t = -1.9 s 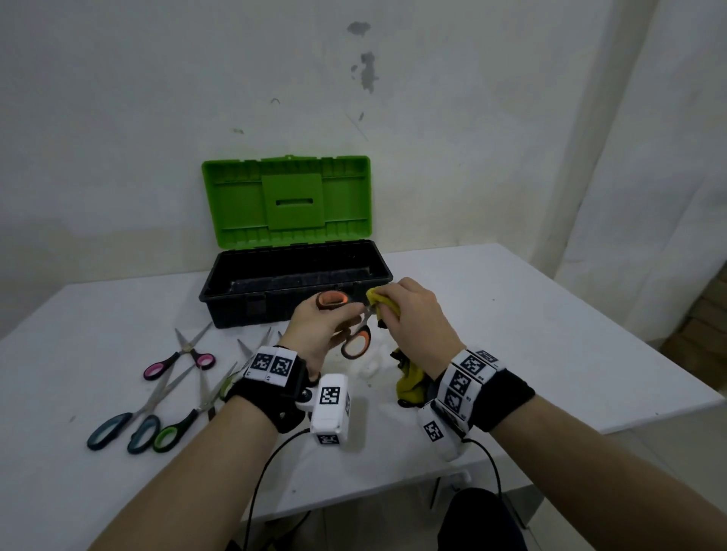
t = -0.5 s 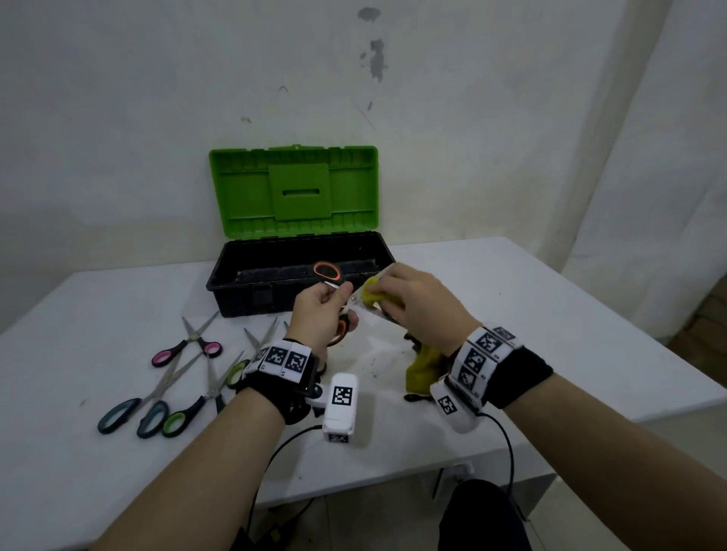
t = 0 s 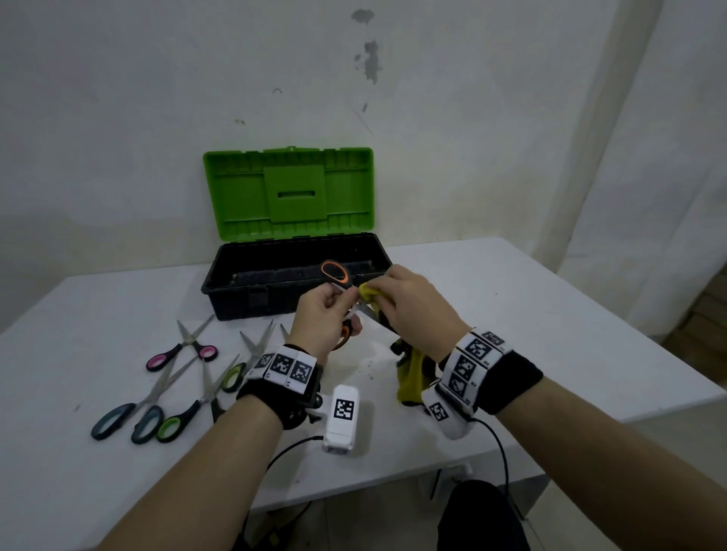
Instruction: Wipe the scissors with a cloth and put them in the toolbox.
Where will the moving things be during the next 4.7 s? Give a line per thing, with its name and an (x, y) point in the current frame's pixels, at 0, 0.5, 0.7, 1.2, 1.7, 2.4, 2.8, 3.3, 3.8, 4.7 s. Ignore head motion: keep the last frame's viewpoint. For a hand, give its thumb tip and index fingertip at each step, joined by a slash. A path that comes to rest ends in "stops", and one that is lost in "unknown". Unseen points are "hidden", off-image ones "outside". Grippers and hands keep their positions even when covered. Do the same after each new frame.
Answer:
orange-handled scissors: (350, 300) (354, 306) (351, 304) (348, 302) (348, 308) (340, 311) (339, 301) (343, 308) (347, 304) (349, 283)
yellow cloth with black trim: (411, 368) (415, 360) (423, 362) (414, 367) (414, 369) (399, 369) (397, 380) (405, 375) (403, 381) (412, 356)
left hand: (352, 288)/(354, 304) (350, 290)/(348, 307) (346, 289)/(345, 307) (353, 289)/(354, 304) (329, 282)/(350, 298) (328, 280)/(349, 294) (328, 277)/(351, 288) (327, 284)/(348, 294) (321, 281)/(346, 293) (318, 270)/(342, 276)
right hand: (373, 293)/(364, 288) (386, 278)/(380, 279) (384, 293)/(374, 288) (373, 299)/(362, 291) (369, 292)/(362, 287) (352, 303)/(347, 300) (348, 317)/(342, 318) (362, 303)/(350, 303) (367, 308)/(356, 308) (373, 307)/(384, 324)

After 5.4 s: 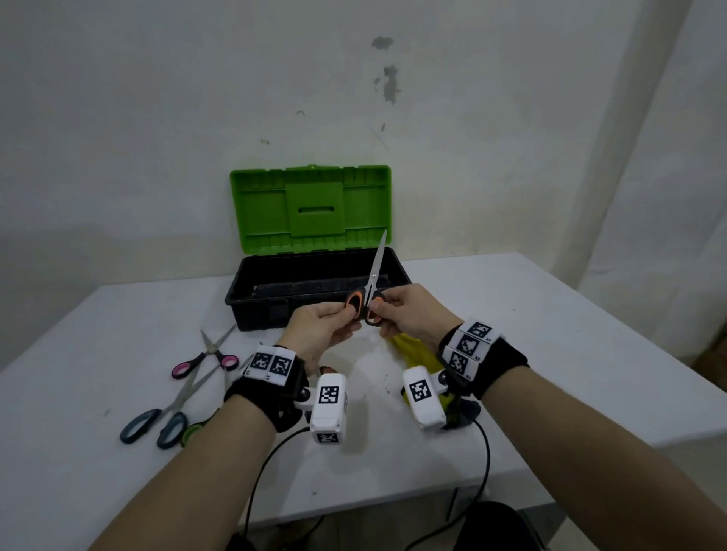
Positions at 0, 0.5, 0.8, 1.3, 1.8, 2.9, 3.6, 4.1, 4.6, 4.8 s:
orange-handled scissors: (370, 290) (343, 244) (324, 249) hidden hidden hidden hidden hidden hidden hidden
orange-handled scissors: hidden hidden (311, 365) (311, 365) (311, 365) (321, 365) (330, 339) (352, 326) (355, 331) (357, 333)
yellow cloth with black trim: (420, 358) (420, 358) (420, 358) (420, 358) (420, 358) (413, 370) (409, 364) (414, 365) (412, 370) (409, 370)
left hand: (353, 310)/(356, 309) (335, 271)/(332, 268) (258, 255)/(251, 251) (229, 286)/(236, 293) (230, 289)/(239, 294) (301, 367)/(298, 362) (322, 347)/(318, 352) (353, 330)/(345, 337) (361, 337)/(346, 342) (360, 337)/(346, 345)
right hand: (370, 303)/(370, 309) (337, 260)/(356, 279) (318, 253)/(340, 261) (302, 283)/(317, 283) (302, 284)/(306, 283) (407, 333)/(415, 337) (395, 325)/(409, 331) (400, 315)/(404, 311) (385, 331)/(393, 315) (381, 328)/(384, 318)

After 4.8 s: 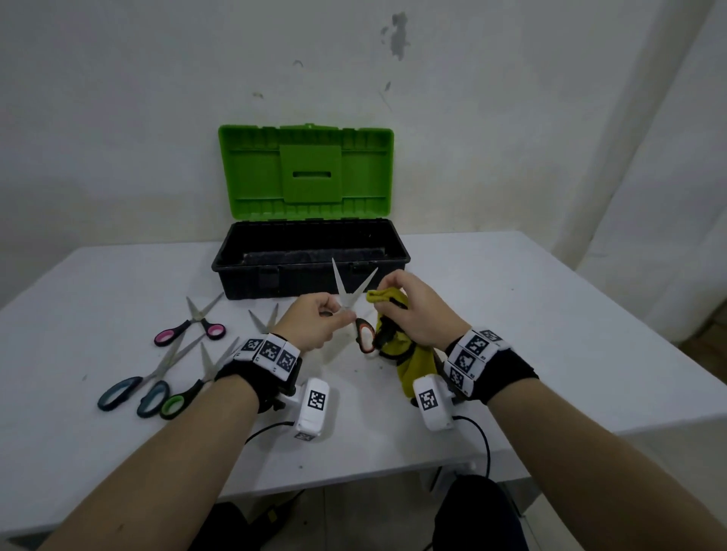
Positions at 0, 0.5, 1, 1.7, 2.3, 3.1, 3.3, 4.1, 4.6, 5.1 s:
orange-handled scissors: (351, 306) (363, 306) (363, 304) (366, 303) (362, 301) (364, 296) (364, 298) (364, 292) (340, 283) (342, 279)
yellow cloth with black trim: (407, 347) (413, 355) (417, 346) (416, 357) (426, 336) (423, 344) (427, 327) (429, 319) (426, 317) (411, 336)
left hand: (354, 311)/(340, 318) (362, 304)/(352, 314) (363, 306)/(348, 315) (366, 303)/(353, 311) (361, 303)/(348, 312) (363, 297)/(350, 306) (363, 299)/(349, 310) (351, 296)/(354, 294) (336, 267)/(339, 272) (339, 266)/(342, 279)
right hand: (377, 302)/(380, 292) (364, 300)/(360, 294) (389, 278)/(387, 281) (373, 296)/(369, 292) (397, 258)/(396, 258) (381, 276)/(379, 273) (404, 249)/(401, 247) (412, 255)/(408, 260) (384, 257)/(394, 257) (371, 258)/(367, 255)

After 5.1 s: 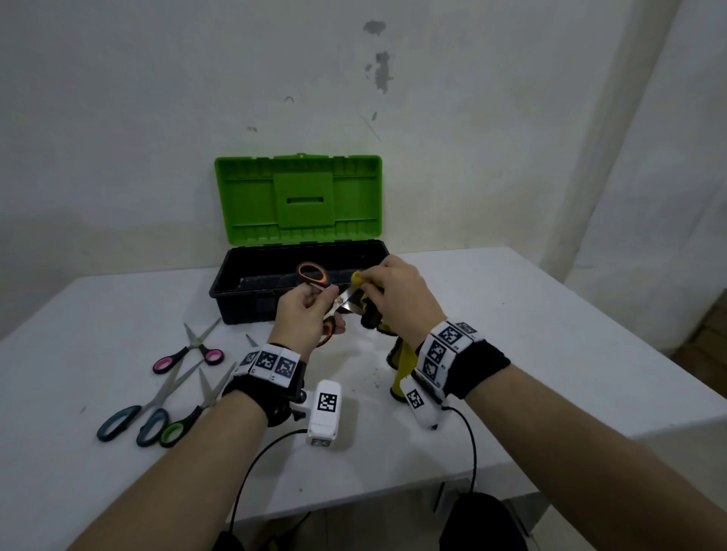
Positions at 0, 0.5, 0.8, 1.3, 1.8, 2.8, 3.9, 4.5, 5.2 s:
yellow cloth with black trim: (402, 354) (416, 351) (415, 353) (422, 356) (422, 361) (394, 379) (397, 384) (394, 394) (386, 396)
left hand: (333, 289)/(335, 301) (336, 288)/(335, 301) (337, 289)/(338, 304) (334, 288)/(337, 303) (341, 290)/(344, 304) (320, 271)/(339, 285) (324, 272)/(348, 289) (306, 268)/(332, 288) (314, 274)/(337, 288)
right hand: (363, 279)/(359, 277) (367, 276)/(364, 275) (387, 265)/(383, 269) (373, 285)/(367, 283) (373, 290)/(366, 285) (345, 298)/(343, 298) (345, 305)/(340, 303) (344, 317)/(338, 315) (332, 322)/(329, 327)

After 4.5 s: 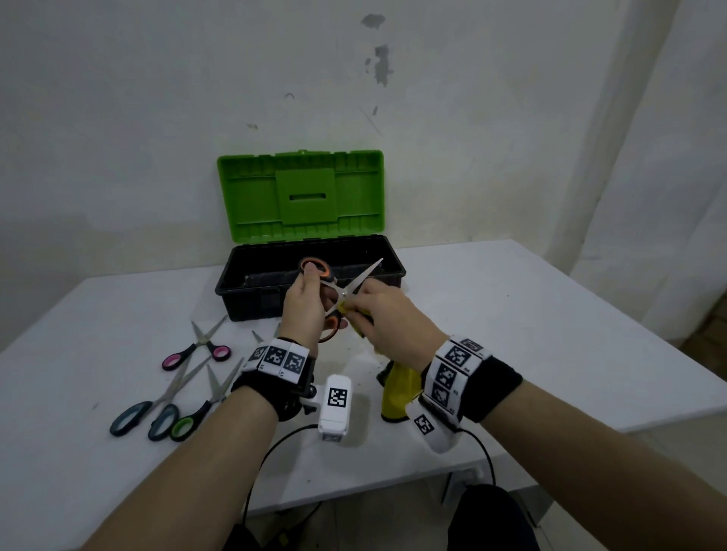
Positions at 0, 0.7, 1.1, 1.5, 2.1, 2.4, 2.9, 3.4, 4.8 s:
orange-handled scissors: (341, 294) (336, 294) (333, 301) (337, 299) (337, 293) (336, 298) (342, 298) (337, 308) (360, 312)
yellow cloth with black trim: (399, 386) (391, 388) (407, 369) (407, 364) (405, 383) (403, 376) (405, 384) (412, 352) (418, 367)
left hand: (309, 264)/(335, 283) (318, 270)/(341, 283) (312, 271)/(335, 283) (312, 269)/(335, 281) (300, 269)/(323, 282) (316, 270)/(338, 286) (311, 273)/(333, 288) (308, 274)/(328, 289) (361, 313)/(352, 310)
right hand: (348, 311)/(341, 309) (336, 316)/(333, 321) (349, 297)/(349, 298) (355, 291)/(354, 291) (364, 308)/(362, 308) (350, 293)/(348, 291) (354, 312)/(351, 311) (387, 274)/(385, 271) (382, 291)/(373, 288)

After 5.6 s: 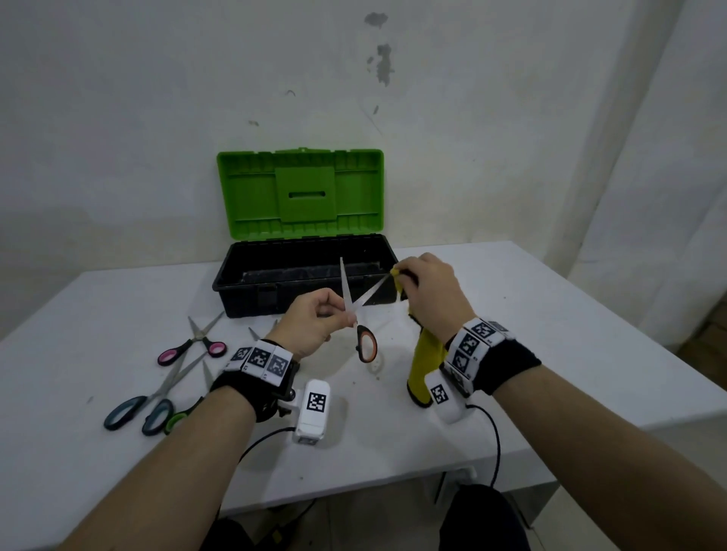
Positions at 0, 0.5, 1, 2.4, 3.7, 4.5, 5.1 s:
orange-handled scissors: (353, 311) (357, 312) (359, 316) (360, 326) (346, 300) stops
left hand: (353, 315)/(345, 313) (356, 317)/(350, 314) (359, 316)/(351, 314) (350, 335)/(360, 321) (344, 285)/(344, 297) (341, 286)/(341, 298) (344, 290)/(344, 304)
right hand: (401, 273)/(393, 271) (398, 271)/(390, 266) (378, 290)/(370, 287) (391, 292)/(384, 288) (373, 288)/(366, 280) (380, 289)/(373, 287) (400, 278)/(393, 276)

